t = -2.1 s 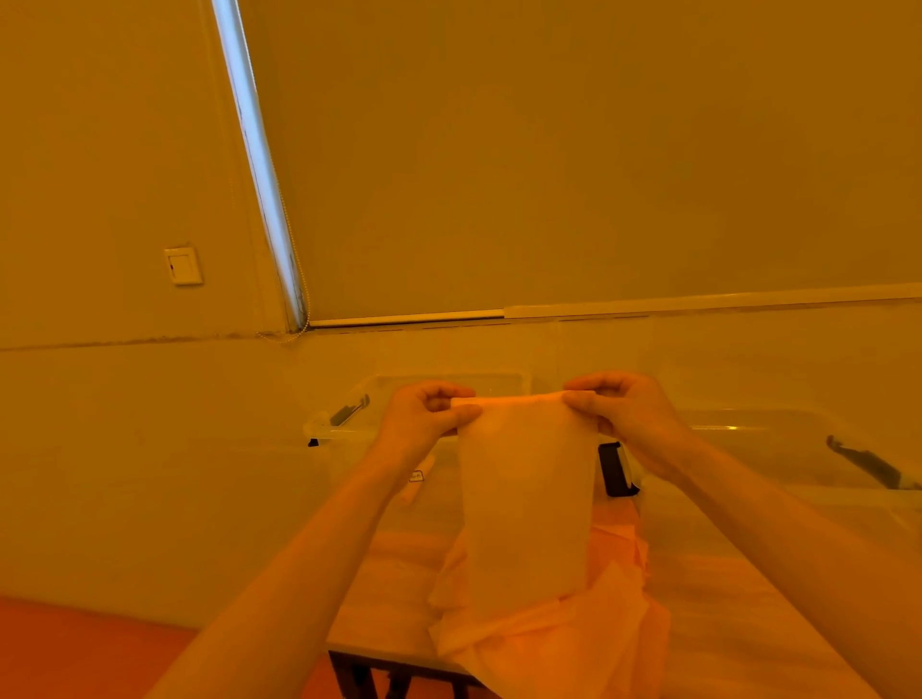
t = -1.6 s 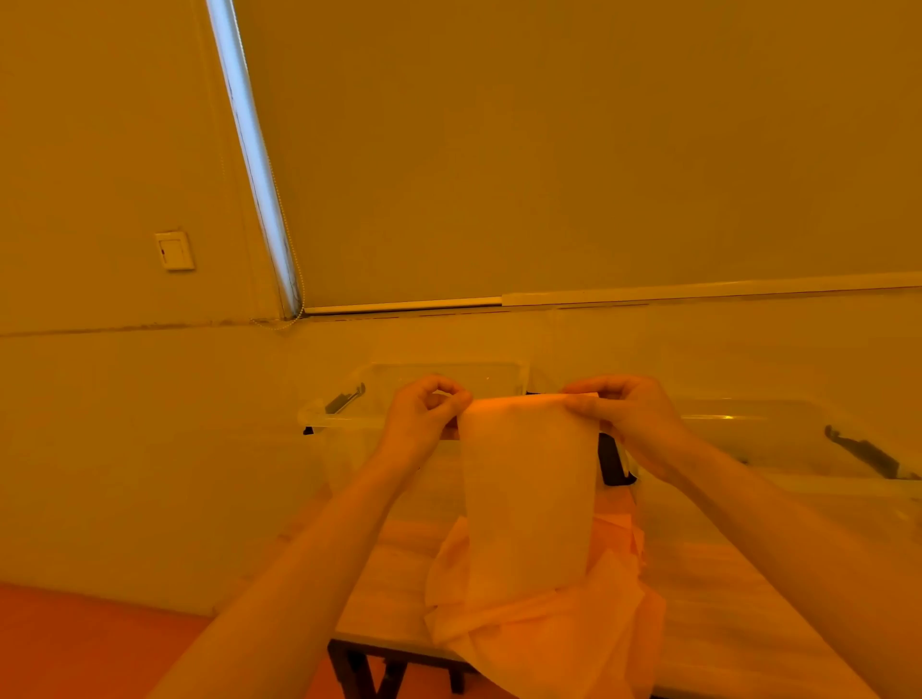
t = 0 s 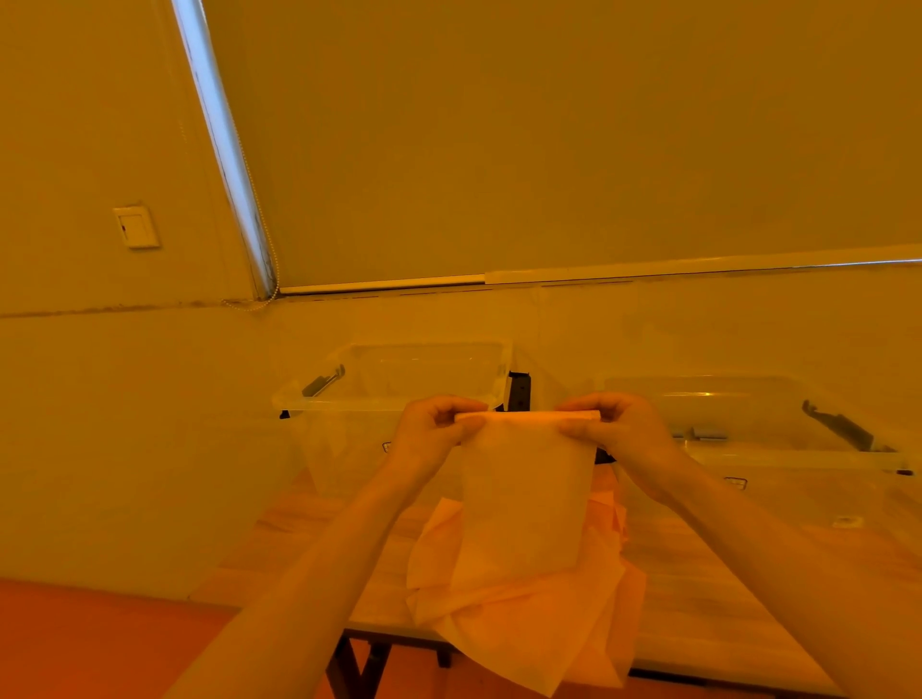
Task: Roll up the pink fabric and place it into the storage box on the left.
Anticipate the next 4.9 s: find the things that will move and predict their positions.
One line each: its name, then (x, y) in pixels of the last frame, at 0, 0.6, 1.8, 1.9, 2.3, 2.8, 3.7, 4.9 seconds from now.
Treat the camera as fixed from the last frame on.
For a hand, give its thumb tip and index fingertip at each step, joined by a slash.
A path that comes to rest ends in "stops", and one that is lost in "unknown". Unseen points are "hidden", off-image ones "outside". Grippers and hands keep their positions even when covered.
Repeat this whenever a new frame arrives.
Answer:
left hand: (480, 416)/(488, 403) (492, 425)/(495, 412) (485, 428)/(490, 418) (484, 424)/(489, 415) (486, 427)/(491, 434) (499, 444)/(499, 432) (491, 441)/(491, 435) (478, 440)/(481, 434)
right hand: (560, 420)/(558, 408) (562, 422)/(562, 416) (562, 440)/(563, 426) (565, 437)/(563, 427) (568, 431)/(566, 425) (572, 430)/(569, 436) (569, 448)/(563, 443) (573, 445)/(567, 434)

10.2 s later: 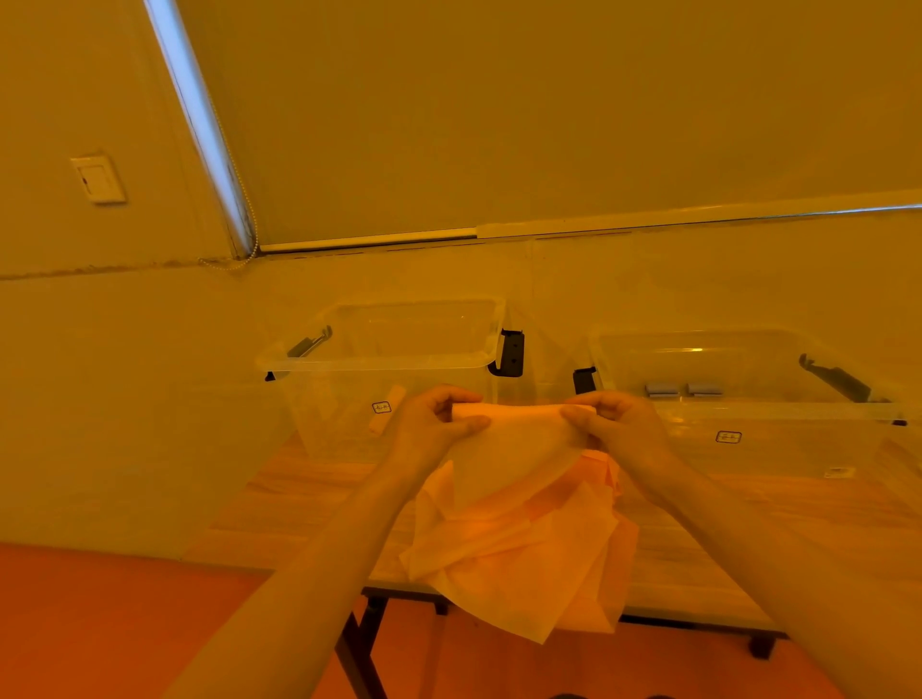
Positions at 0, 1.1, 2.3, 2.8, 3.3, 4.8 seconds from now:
left hand: (487, 415)/(481, 394) (472, 404)/(470, 397) (471, 409)/(467, 396) (469, 410)/(469, 398) (478, 421)/(474, 394) (480, 426)/(476, 413)
right hand: (566, 406)/(561, 400) (556, 425)/(557, 401) (557, 423)/(555, 392) (560, 416)/(555, 405) (560, 420)/(557, 402) (566, 427)/(565, 405)

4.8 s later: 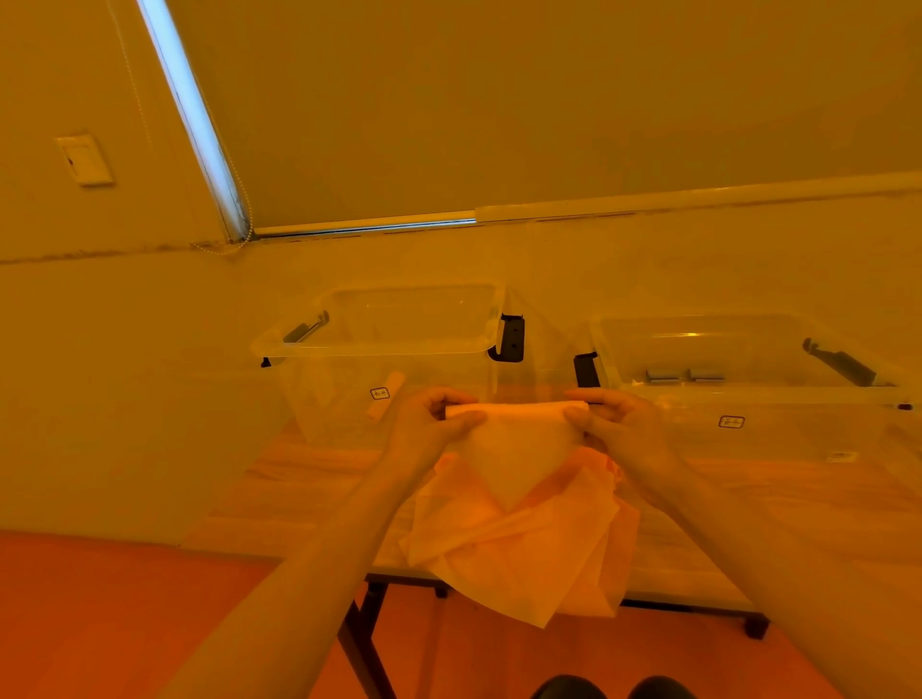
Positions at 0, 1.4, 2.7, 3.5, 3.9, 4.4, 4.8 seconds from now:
right hand: (568, 412)/(567, 390) (572, 416)/(569, 400) (563, 429)/(563, 408) (560, 429)/(565, 407) (571, 416)/(572, 406) (571, 421)/(572, 407) (568, 434)/(571, 405)

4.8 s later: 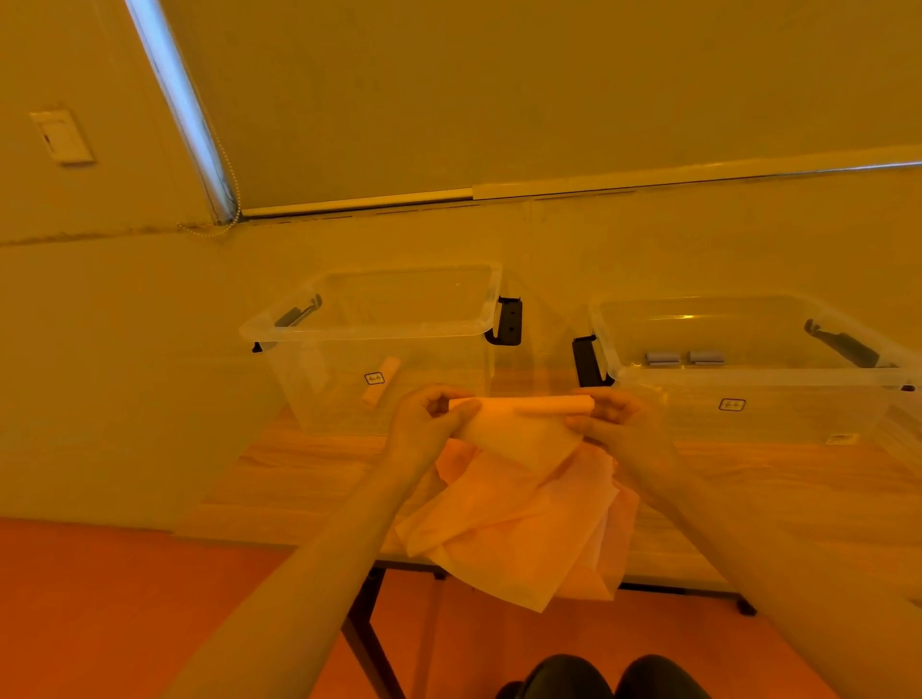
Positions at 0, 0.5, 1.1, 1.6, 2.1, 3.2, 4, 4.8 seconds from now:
pink fabric strip: (524, 428) (521, 429) (518, 429) (518, 431) (517, 431) (520, 432) (525, 389) (545, 381)
left hand: (472, 400)/(471, 391) (475, 402)/(472, 389) (474, 401)/(470, 389) (477, 404)/(474, 392) (473, 396)/(468, 387) (477, 407)/(472, 380) (472, 318)/(471, 300) (491, 309)/(489, 302)
right hand: (566, 418)/(570, 389) (566, 411)/(574, 388) (564, 404)/(569, 390) (563, 419)/(568, 391) (564, 412)/(569, 392) (570, 415)/(569, 397) (574, 343)/(580, 315) (607, 317)/(604, 300)

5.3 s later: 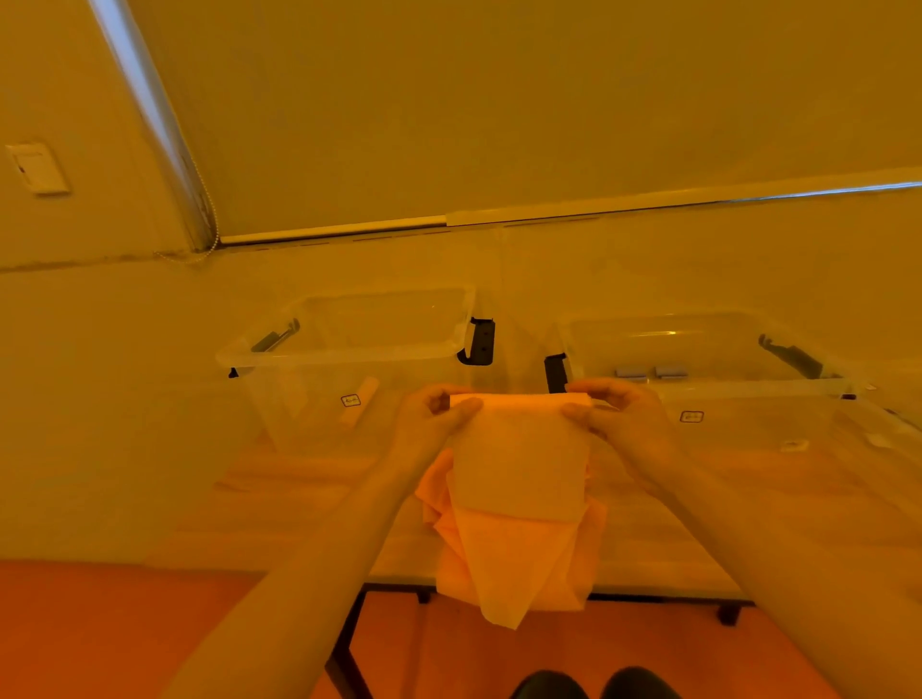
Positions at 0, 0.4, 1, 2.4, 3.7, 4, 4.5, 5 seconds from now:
left hand: (475, 401)/(474, 389) (477, 413)/(472, 393) (479, 420)/(474, 402) (481, 436)/(480, 421) (484, 439)/(484, 423) (481, 433)/(482, 421) (483, 443)/(480, 426) (482, 448)/(479, 427)
right hand: (567, 405)/(567, 382) (563, 411)/(566, 391) (564, 422)/(567, 398) (563, 436)/(564, 420) (566, 442)/(561, 427) stops

